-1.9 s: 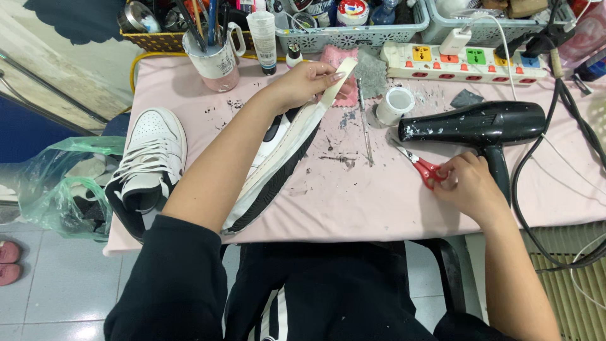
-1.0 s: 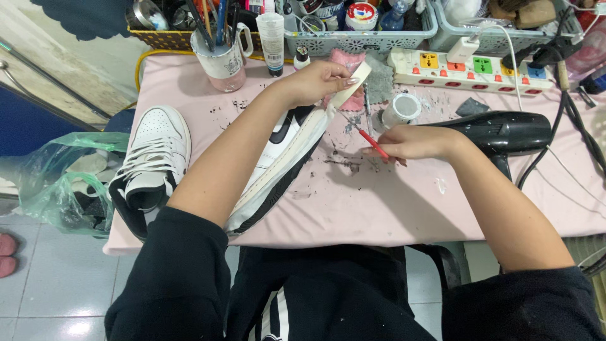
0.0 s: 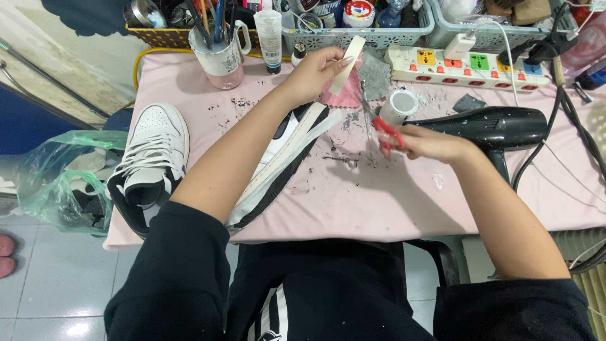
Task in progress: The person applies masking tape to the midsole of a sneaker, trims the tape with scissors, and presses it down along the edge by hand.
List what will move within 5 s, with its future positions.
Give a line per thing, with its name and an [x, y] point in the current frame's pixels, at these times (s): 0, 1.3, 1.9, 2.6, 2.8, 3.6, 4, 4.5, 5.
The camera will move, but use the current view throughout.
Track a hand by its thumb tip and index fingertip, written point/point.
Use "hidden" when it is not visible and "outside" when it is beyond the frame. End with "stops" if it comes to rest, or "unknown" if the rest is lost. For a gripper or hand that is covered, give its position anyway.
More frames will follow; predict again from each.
masking tape roll: [347, 64] [338, 85] stops
red-handled scissors: [383, 126] [414, 165] stops
left hand: [347, 63]/[350, 65] [311, 150]/[284, 92] [310, 146]/[307, 102] [310, 146]/[309, 103] [310, 145]/[312, 105] [306, 145]/[317, 116] [304, 152]/[311, 108] stops
right hand: [382, 140]/[388, 158] [368, 132]/[367, 113] [335, 109]/[333, 107] [332, 105]/[330, 103] [331, 106]/[330, 103] [335, 109]/[335, 100] [318, 146]/[321, 107] [327, 106]/[329, 104] [331, 104]/[333, 94]

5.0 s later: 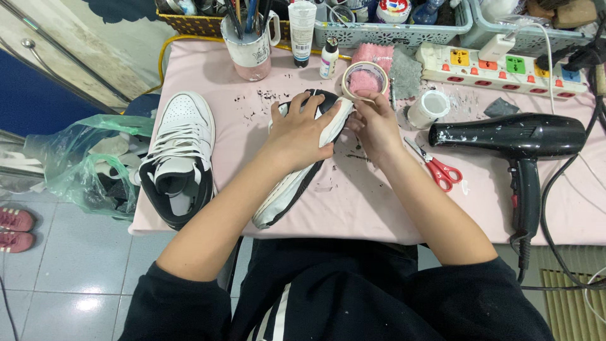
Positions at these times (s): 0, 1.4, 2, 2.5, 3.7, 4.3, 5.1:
black and white sneaker: [298, 159] [301, 150] [297, 150] [373, 139] [336, 142] [338, 152] [348, 143]
left hand: [328, 155]/[335, 106] [298, 201]/[280, 132] [287, 211]/[264, 180] [299, 244]/[269, 201] [273, 183]/[227, 174] [275, 137]/[309, 116] [283, 134]/[330, 122]
right hand: [359, 102]/[361, 92] [334, 185]/[330, 140] [320, 176]/[330, 148] [369, 172]/[358, 137] [350, 183]/[375, 154] [313, 223]/[360, 181] [405, 189]/[454, 160]

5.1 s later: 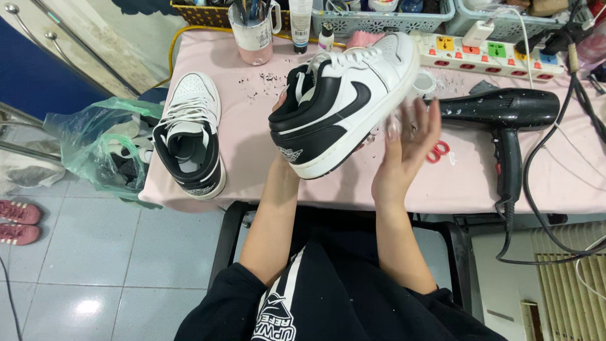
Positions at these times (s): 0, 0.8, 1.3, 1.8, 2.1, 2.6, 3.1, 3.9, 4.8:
black and white sneaker: [343, 106] [340, 116] [330, 109] [306, 102] [311, 106] [310, 102] stops
masking tape roll: [357, 60] [357, 60] [357, 60] [357, 60] [360, 61] [394, 54] [370, 153] [328, 172] [308, 180]
left hand: [285, 87]/[327, 78] [286, 105]/[334, 103] [297, 138]/[284, 121] [281, 131]/[278, 142] [294, 129]/[290, 130] [303, 132]/[267, 117] [374, 187]/[362, 176] [340, 188]/[338, 187] [318, 184]/[323, 210]
right hand: [392, 128]/[434, 105] [372, 132]/[390, 94] [355, 110]/[379, 85] [367, 96]/[369, 67] [355, 90]/[355, 71] [392, 78]/[402, 49] [388, 130]/[389, 125] [350, 113]/[349, 108] [337, 100]/[340, 97]

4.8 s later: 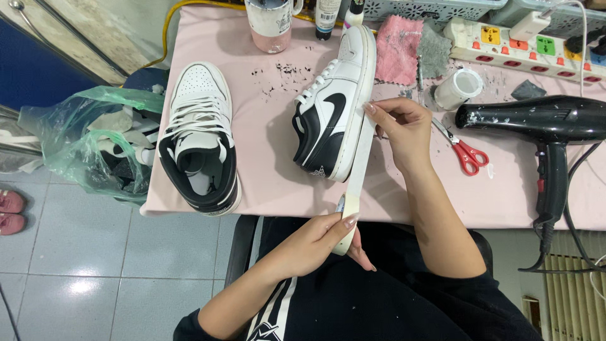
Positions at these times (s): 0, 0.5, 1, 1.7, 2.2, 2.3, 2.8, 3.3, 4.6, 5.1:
black and white sneaker: [336, 106] [336, 106] [336, 106] [336, 106] [336, 106] [336, 106] [336, 106] [335, 110] [361, 103] [352, 98]
masking tape roll: [347, 224] [344, 225] [338, 227] [339, 232] [341, 238] [342, 240] [350, 248] [354, 240] [459, 222] [413, 204]
left hand: [352, 219]/[355, 247] [350, 217]/[355, 245] [345, 215]/[352, 241] [346, 215]/[353, 243] [346, 214]/[354, 241] [346, 213]/[354, 240] [354, 215]/[362, 245] [327, 173]/[291, 145] [395, 141]/[374, 123] [376, 129]/[360, 116]
right hand: [370, 111]/[373, 107] [365, 109]/[371, 106] [369, 130]/[379, 115] [382, 144]/[361, 119] [374, 174]/[354, 172] [371, 176]/[352, 174] [370, 177]/[365, 172] [356, 186]/[350, 190] [421, 160]/[426, 168] [417, 156]/[412, 153]

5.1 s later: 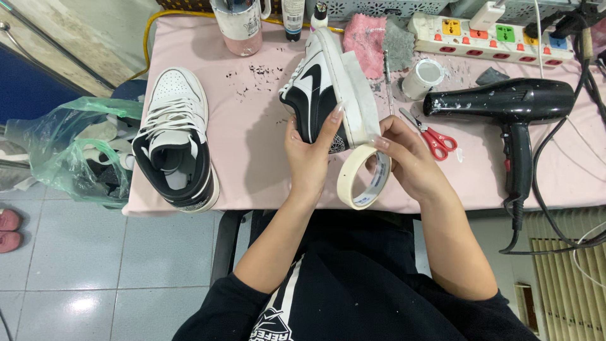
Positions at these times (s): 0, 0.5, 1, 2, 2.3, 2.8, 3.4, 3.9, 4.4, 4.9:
black and white sneaker: [322, 93] [315, 90] [315, 93] [318, 103] [323, 109] [319, 110] [326, 114] [341, 109] [350, 111] [325, 140]
masking tape roll: [365, 176] [365, 160] [401, 148] [396, 128] [411, 120] [419, 115] [418, 101] [426, 96] [425, 94] [368, 92]
left hand: [336, 115]/[323, 105] [324, 104]/[316, 90] [316, 107]/[314, 99] [288, 113]/[303, 100] [286, 118]/[303, 101] [276, 122]/[300, 105] [279, 125]/[308, 110] [288, 130]/[320, 111] [289, 137]/[326, 121] [279, 148]/[313, 132]
right hand: [379, 140]/[376, 138] [345, 206]/[410, 153] [406, 162]/[404, 150] [409, 124]/[408, 125] [426, 108]/[423, 115] [418, 126]/[448, 122] [397, 142]/[443, 105] [386, 116]/[437, 109] [371, 120]/[445, 96] [338, 113]/[372, 90]

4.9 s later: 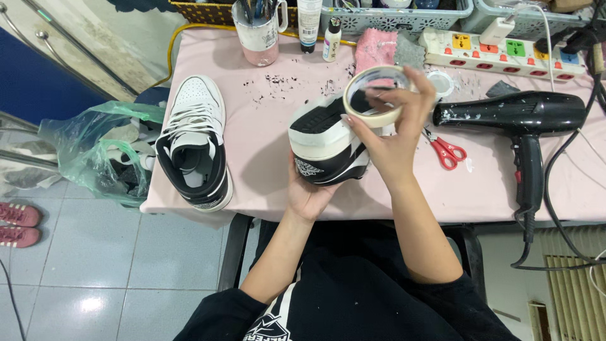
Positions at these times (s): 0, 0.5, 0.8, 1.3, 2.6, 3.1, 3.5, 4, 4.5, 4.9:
black and white sneaker: [336, 140] [316, 129] stops
masking tape roll: [378, 96] [338, 102] [332, 98] [338, 96] [325, 82] [322, 83] [324, 82] [330, 30] [411, 113] [411, 119]
red-handled scissors: [442, 148] [442, 148] [442, 148] [442, 148] [458, 148] [340, 166] [316, 132] [350, 121] [443, 150] [437, 147]
left hand: [290, 150]/[323, 135] [270, 163]/[283, 162] [291, 127]/[285, 101] [338, 102]/[344, 96] [315, 90]/[324, 84] [314, 91]/[324, 84] [314, 91]/[322, 85] [324, 41]/[327, 31] [418, 137]/[420, 127] [414, 149]/[421, 135]
right hand: [349, 116]/[381, 94] [314, 120]/[338, 99] [343, 94]/[340, 86] [377, 96]/[388, 81] [467, 160]/[478, 152] [353, 195]/[374, 183] [325, 150]/[359, 162] [361, 136]/[360, 145] [446, 160]/[454, 158] [431, 135]/[427, 130]

